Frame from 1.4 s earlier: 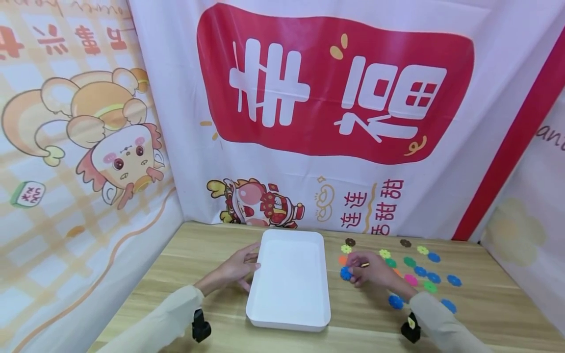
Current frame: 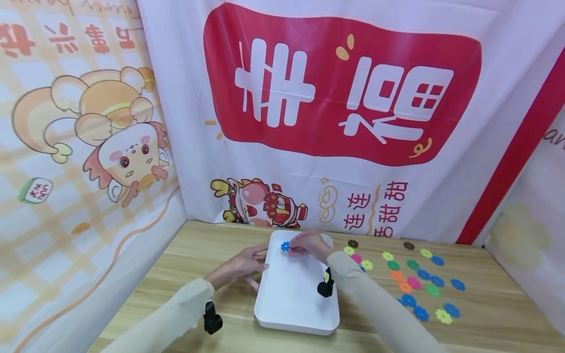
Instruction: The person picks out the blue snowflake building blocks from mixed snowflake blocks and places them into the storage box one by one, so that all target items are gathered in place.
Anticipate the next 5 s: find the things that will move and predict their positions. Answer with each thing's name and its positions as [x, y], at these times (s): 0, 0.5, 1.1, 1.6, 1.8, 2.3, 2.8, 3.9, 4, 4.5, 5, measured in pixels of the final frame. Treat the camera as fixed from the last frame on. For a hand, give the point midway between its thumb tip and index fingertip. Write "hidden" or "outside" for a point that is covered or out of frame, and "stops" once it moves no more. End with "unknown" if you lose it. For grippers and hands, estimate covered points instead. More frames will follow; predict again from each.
blue snowflake block: [361, 269] [361, 269] [361, 269] [361, 269] [361, 269] [360, 271] [360, 270] [341, 247] [334, 244] [299, 248] [280, 259]
right hand: [286, 243] [282, 244] [314, 236] [350, 255] [357, 261] [354, 271] [355, 271] [340, 246] [332, 244] [299, 246] [281, 255]

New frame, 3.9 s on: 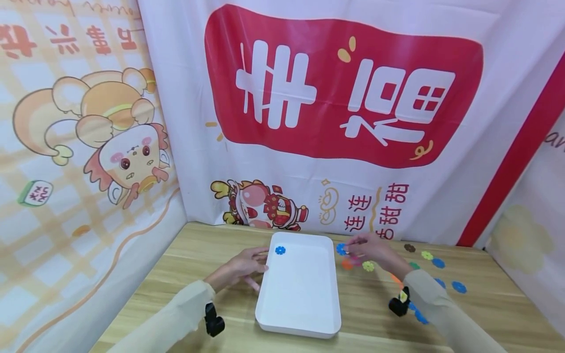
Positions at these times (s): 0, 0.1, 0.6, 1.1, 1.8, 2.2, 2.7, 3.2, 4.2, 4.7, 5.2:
blue snowflake block: [343, 249] [335, 246] [300, 250] [281, 261] stops
right hand: [341, 248] [333, 246] [300, 248] [281, 257] [287, 255] [310, 247] [366, 239] [426, 244] [434, 260] [434, 260] [430, 254]

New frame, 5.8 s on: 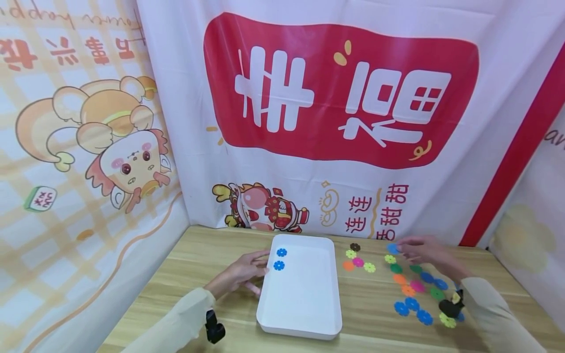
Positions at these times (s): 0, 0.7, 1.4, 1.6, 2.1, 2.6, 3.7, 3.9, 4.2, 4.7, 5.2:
blue snowflake block: [394, 249] [317, 255] [281, 278] stops
blue snowflake block: [462, 287] [462, 287] [462, 287] [462, 287] [462, 287] [462, 287] [462, 287] [462, 287] [462, 288] [462, 286] [455, 277]
right hand: [392, 247] [318, 252] [282, 272] [280, 273] [293, 260] [356, 242] [457, 277] [457, 281] [457, 284] [456, 283] [454, 272]

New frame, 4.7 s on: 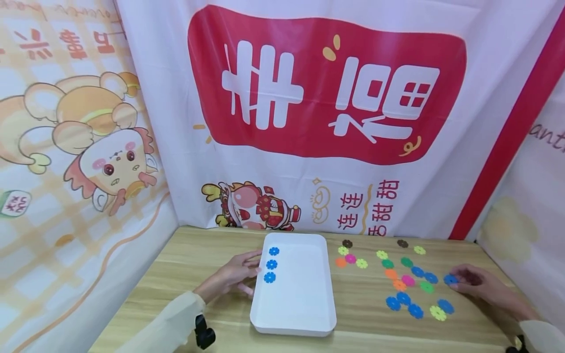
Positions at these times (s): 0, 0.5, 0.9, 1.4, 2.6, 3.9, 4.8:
blue snowflake block: [451, 279] [445, 271] [424, 259] [384, 253] [281, 281] [268, 294] [268, 294]
right hand: [446, 277] [444, 265] [421, 255] [383, 250] [280, 275] [285, 277] [381, 252]

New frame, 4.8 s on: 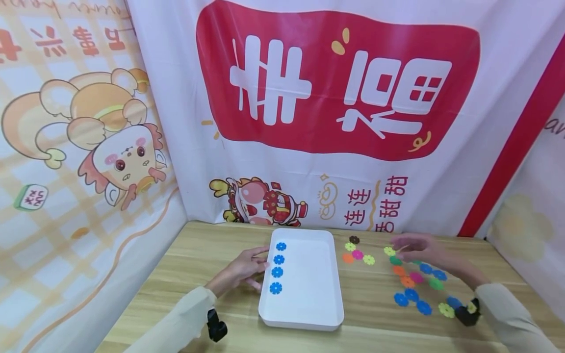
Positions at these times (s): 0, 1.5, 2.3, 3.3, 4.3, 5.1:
blue snowflake block: [440, 276] [441, 277] [428, 259] [345, 251] [282, 296] [274, 311]
right hand: [388, 248] [437, 273] [423, 255] [344, 248] [282, 287] [281, 298]

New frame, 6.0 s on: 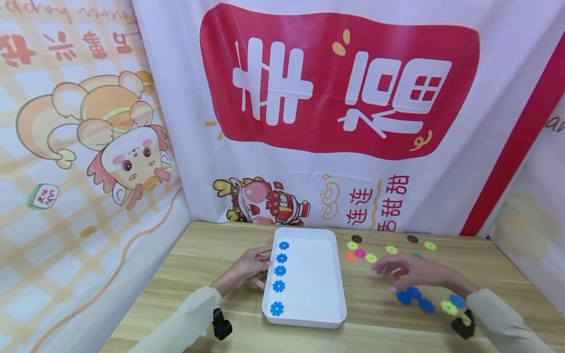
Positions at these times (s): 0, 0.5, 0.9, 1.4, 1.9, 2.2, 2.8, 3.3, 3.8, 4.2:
blue snowflake block: [403, 297] [403, 297] [403, 297] [400, 291] [380, 276] [363, 261] [321, 245] [301, 243] [296, 247] [296, 246]
right hand: [376, 276] [396, 293] [396, 294] [392, 291] [376, 272] [359, 257] [320, 241] [300, 242] [297, 245] [299, 240]

